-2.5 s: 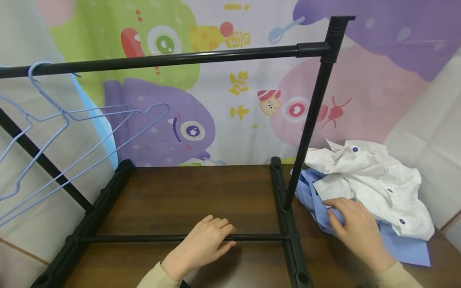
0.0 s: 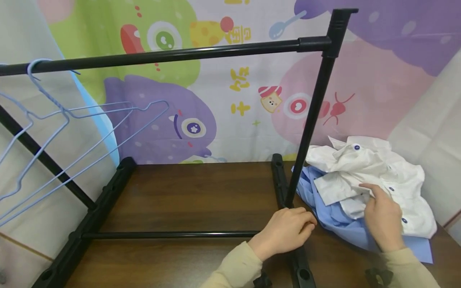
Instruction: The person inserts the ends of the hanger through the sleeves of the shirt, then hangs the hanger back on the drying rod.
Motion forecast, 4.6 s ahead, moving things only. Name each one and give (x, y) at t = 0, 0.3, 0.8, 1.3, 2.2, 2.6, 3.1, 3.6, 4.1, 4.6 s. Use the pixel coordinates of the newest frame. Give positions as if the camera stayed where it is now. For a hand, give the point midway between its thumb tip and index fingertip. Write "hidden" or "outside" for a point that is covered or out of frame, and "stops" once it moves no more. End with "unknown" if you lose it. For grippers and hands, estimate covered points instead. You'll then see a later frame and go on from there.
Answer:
white shirt with blue buttons: (373, 181) (373, 181) (373, 189) (376, 195) (379, 206) (376, 209) (369, 213) (365, 211) stops
left hand: (308, 221) (312, 218) (315, 210) (324, 209) (313, 207) (311, 208) (311, 209) (312, 209) (312, 208) (320, 196)
right hand: (359, 187) (361, 189) (354, 190) (344, 194) (323, 210) (341, 196) (356, 179) (355, 186) (364, 184) (355, 190)

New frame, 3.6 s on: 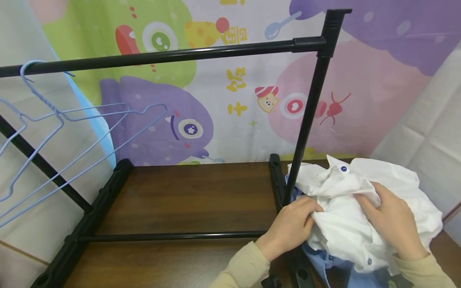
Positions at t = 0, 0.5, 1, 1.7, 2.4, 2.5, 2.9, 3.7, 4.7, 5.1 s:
white shirt with blue buttons: (362, 211) (359, 212) (359, 210) (373, 206) (376, 208) (376, 209) (374, 209) (350, 214) (339, 212) (335, 216)
left hand: (309, 209) (309, 208) (317, 196) (325, 208) (328, 211) (326, 211) (320, 213) (285, 189) (278, 191) (278, 194)
right hand: (352, 185) (360, 184) (351, 190) (335, 211) (320, 233) (321, 234) (318, 238) (341, 216) (345, 197) (333, 202)

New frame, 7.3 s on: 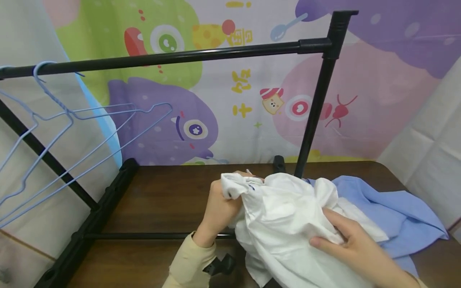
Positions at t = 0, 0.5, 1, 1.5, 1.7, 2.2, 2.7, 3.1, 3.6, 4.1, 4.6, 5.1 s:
white shirt with blue buttons: (292, 228) (275, 224) (271, 225) (271, 232) (267, 236) (261, 238) (259, 237) (258, 236) (254, 240) (255, 242) (256, 240) (265, 228)
left hand: (251, 181) (239, 172) (246, 182) (245, 192) (241, 197) (230, 195) (225, 194) (226, 195) (227, 200) (234, 203) (229, 195) (216, 186)
right hand: (302, 223) (281, 251) (266, 248) (262, 259) (260, 268) (251, 273) (247, 270) (258, 262) (265, 215) (261, 209) (271, 203) (294, 186)

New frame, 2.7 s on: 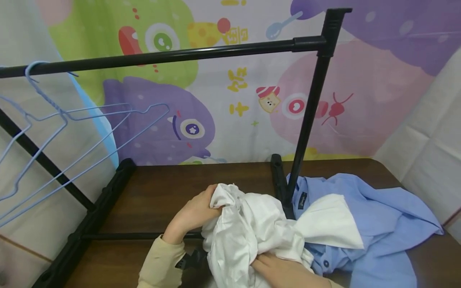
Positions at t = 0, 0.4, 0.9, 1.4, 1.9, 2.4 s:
white shirt with blue buttons: (256, 235) (256, 235) (251, 239) (252, 241) (253, 238) (262, 226)
left hand: (222, 193) (223, 194) (224, 199) (231, 202) (226, 194) (213, 185)
right hand: (244, 268) (255, 261) (262, 213) (258, 208) (268, 201) (291, 184)

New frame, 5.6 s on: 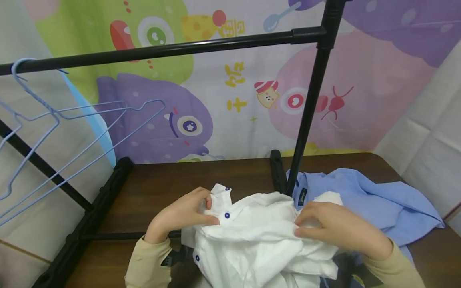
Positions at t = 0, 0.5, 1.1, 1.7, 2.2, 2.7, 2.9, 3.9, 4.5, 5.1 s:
white shirt with blue buttons: (261, 240) (259, 246) (256, 243) (258, 244) (258, 245) (258, 243) (259, 240) (258, 231) (260, 236) (258, 240)
left hand: (212, 212) (217, 216) (215, 191) (214, 194) (211, 198) (206, 193) (204, 188) (192, 168) (197, 175) (202, 188)
right hand: (290, 226) (282, 240) (288, 220) (280, 204) (278, 210) (280, 208) (281, 206) (301, 189) (290, 186) (283, 203)

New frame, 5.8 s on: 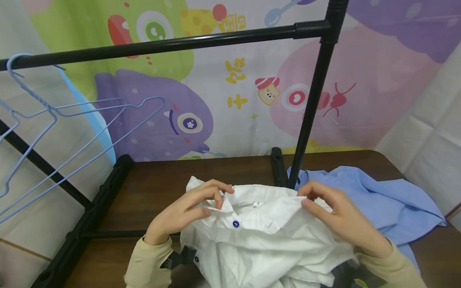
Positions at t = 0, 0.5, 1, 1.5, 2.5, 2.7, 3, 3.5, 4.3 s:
left hand: (215, 204) (225, 189) (231, 205) (221, 203) (210, 188) (211, 189) (215, 193) (221, 198) (228, 203)
right hand: (294, 199) (296, 203) (296, 203) (301, 195) (284, 214) (285, 213) (290, 213) (288, 208) (286, 207)

